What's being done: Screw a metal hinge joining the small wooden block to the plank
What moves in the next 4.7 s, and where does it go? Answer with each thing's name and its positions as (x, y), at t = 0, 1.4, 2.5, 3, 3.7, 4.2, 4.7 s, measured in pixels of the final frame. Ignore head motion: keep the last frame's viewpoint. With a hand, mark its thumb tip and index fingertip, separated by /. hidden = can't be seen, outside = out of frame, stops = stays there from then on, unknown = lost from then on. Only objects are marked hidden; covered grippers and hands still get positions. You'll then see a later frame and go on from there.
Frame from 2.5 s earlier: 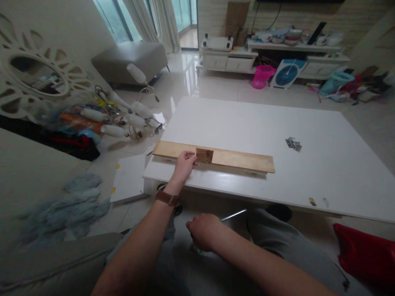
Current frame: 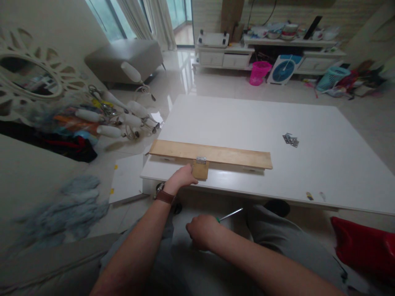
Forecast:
small wooden block: (200, 171) (202, 153) (200, 166) (200, 170) (200, 170) (200, 161) (201, 155)
left hand: (195, 184)/(194, 173) (189, 152)/(189, 153) (192, 175)/(194, 173) (189, 184)/(194, 173) (194, 180)/(193, 164) (188, 153)/(188, 155) (187, 153)/(186, 154)

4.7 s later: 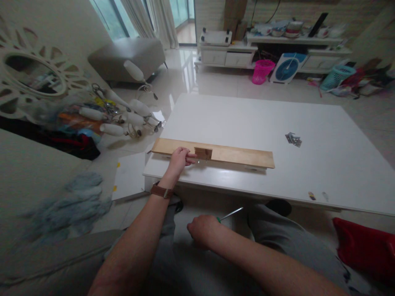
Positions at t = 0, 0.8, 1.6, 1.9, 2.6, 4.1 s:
small wooden block: (203, 154) (203, 152) (201, 168) (201, 168) (203, 156) (204, 152)
left hand: (189, 151)/(189, 152) (192, 153)/(193, 155) (198, 157)/(197, 162) (198, 157)/(197, 161) (189, 150)/(189, 152) (191, 175)/(197, 169)

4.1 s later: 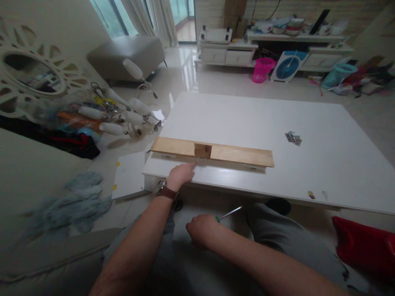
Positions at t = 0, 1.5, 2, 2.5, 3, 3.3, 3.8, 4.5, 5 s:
left hand: (191, 174)/(196, 168) (194, 165)/(196, 165) (195, 167)/(199, 168) stops

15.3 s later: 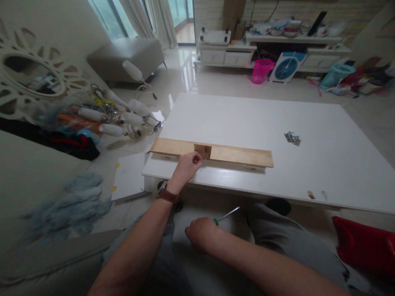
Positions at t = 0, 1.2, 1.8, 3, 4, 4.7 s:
left hand: (199, 162)/(201, 162) (203, 164)/(206, 167) (201, 183)/(204, 177) (203, 179)/(208, 181) stops

